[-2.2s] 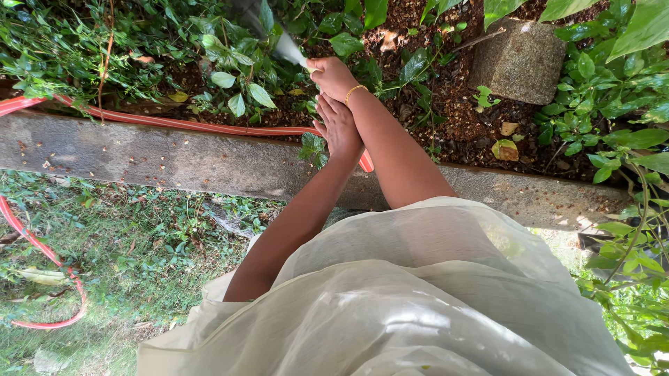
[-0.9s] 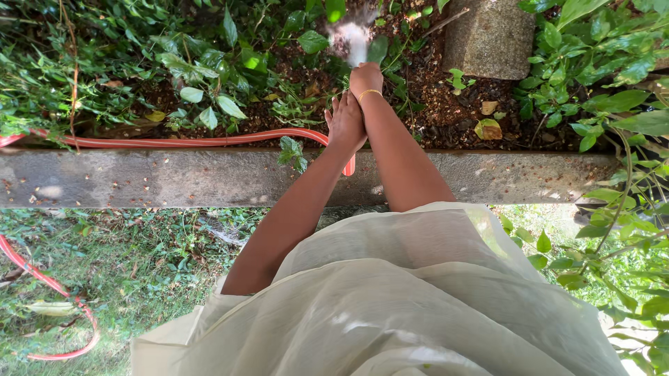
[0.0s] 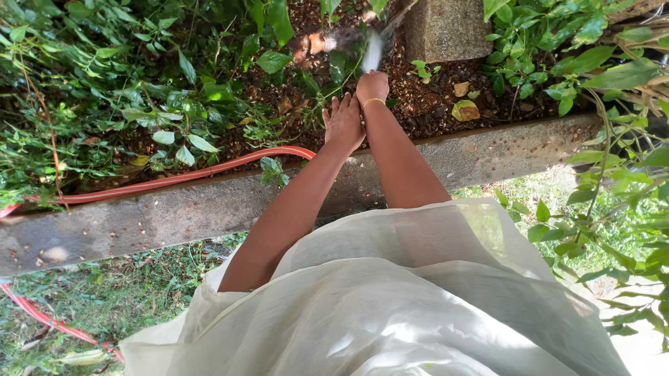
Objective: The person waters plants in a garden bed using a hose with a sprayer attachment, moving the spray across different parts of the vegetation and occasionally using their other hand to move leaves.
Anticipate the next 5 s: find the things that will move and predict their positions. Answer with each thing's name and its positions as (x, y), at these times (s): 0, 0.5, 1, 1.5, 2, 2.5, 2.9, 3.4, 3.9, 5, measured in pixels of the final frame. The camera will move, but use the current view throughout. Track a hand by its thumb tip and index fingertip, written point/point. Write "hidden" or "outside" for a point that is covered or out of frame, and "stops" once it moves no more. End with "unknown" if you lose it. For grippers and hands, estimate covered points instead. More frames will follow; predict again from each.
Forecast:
orange garden hose with yellow spray nozzle: (370, 74) (403, 91) (442, 102) (456, 113) (460, 118) (457, 119) (421, 105) (322, 80) (219, 105) (211, 109)
left hand: (363, 123)/(354, 92) (383, 130)/(384, 107) (406, 131)/(419, 111) (403, 139)/(429, 118) (405, 142)/(434, 122) (403, 143)/(431, 124) (393, 144)/(406, 119) (336, 147)/(315, 105) (252, 144)/(215, 123) (250, 146)/(205, 127)
right hand: (369, 76)/(372, 75) (398, 88)/(398, 92) (437, 104)/(445, 100) (452, 112)/(463, 108) (457, 115)/(464, 115) (451, 118)/(462, 116) (419, 107)/(420, 100) (321, 80)/(319, 75) (218, 107)/(211, 100) (211, 113)/(205, 102)

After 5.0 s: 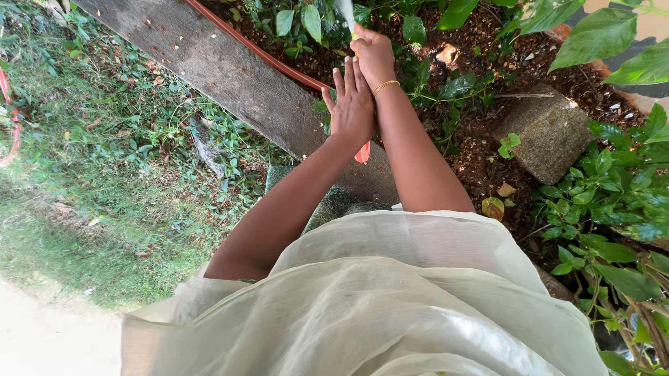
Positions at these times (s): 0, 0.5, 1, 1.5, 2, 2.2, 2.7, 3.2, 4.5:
orange garden hose with yellow spray nozzle: (355, 39) (358, 47) (354, 43) (355, 46) (353, 42) (353, 42) (358, 38) (344, 54) (222, 166)
left hand: (366, 109)/(351, 58) (359, 108)/(348, 62) (358, 106)/(341, 65) (355, 104)/(338, 67) (351, 105)/(332, 67) (349, 106)/(331, 68) (356, 100)/(334, 63) (343, 113)/(322, 82) (282, 174)/(225, 183)
right hand: (354, 44)/(355, 27) (354, 48)/(357, 31) (351, 46)/(356, 29) (349, 48)/(355, 31) (347, 42)/(354, 24) (347, 44)/(353, 26) (354, 38)/(359, 19) (339, 53)/(345, 33) (226, 166)/(219, 160)

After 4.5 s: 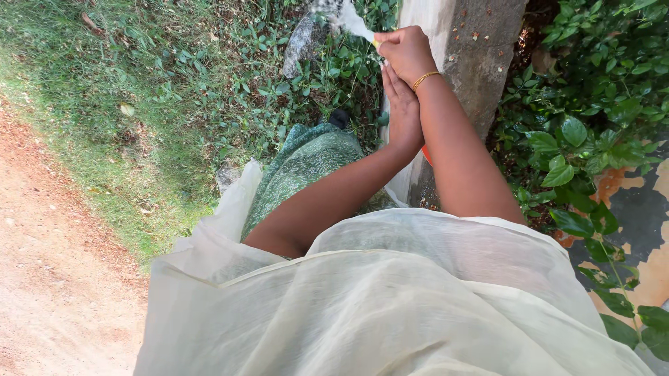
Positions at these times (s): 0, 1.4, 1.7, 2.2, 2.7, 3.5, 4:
orange garden hose with yellow spray nozzle: (377, 45) (358, 23) (358, 29) (345, 35) (346, 34) (353, 31) (354, 32)
left hand: (441, 100)/(382, 66) (397, 64)/(354, 36) (394, 72)/(357, 47) (388, 63)/(342, 43) (371, 51)/(337, 36) (373, 43)/(346, 31) (355, 38)/(354, 36)
right hand: (383, 48)/(379, 36) (360, 28)/(362, 4) (357, 39)/(360, 14) (355, 38)/(356, 14) (355, 39)/(354, 18) (358, 37)/(360, 17) (359, 37)/(362, 18)

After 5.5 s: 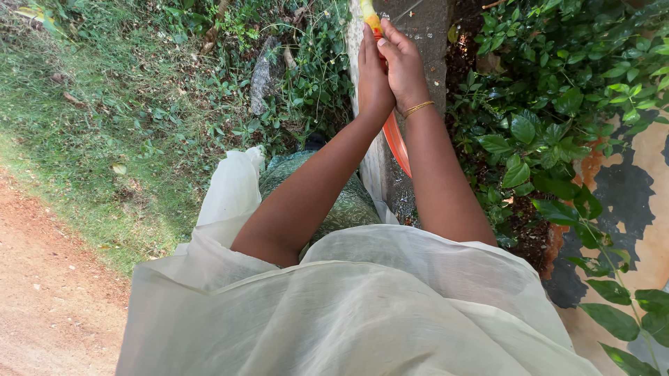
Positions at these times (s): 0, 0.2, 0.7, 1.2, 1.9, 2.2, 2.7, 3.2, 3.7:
orange garden hose with yellow spray nozzle: (373, 23) (394, 26) (430, 27) outside outside outside outside outside outside
left hand: (389, 60)/(365, 27) (409, 63)/(383, 23) (437, 67)/(418, 24) (450, 28)/outside outside outside outside outside outside
right hand: (381, 41)/(383, 19) (401, 46)/(403, 21) (438, 49)/(440, 25) (468, 16)/outside (451, 35)/(472, 6) (430, 24)/outside (401, 25)/outside (403, 15)/outside (409, 2)/outside

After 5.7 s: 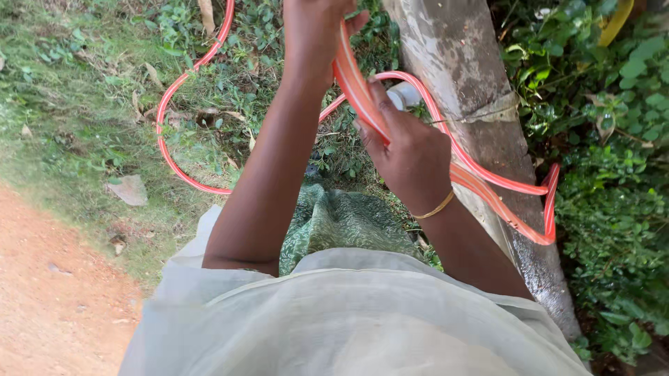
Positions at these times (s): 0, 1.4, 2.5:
orange garden hose with yellow spray nozzle: (347, 65) (393, 91) (495, 147)
right hand: (360, 125)/(373, 76) (391, 143)/(412, 113) (489, 258)/(513, 226)

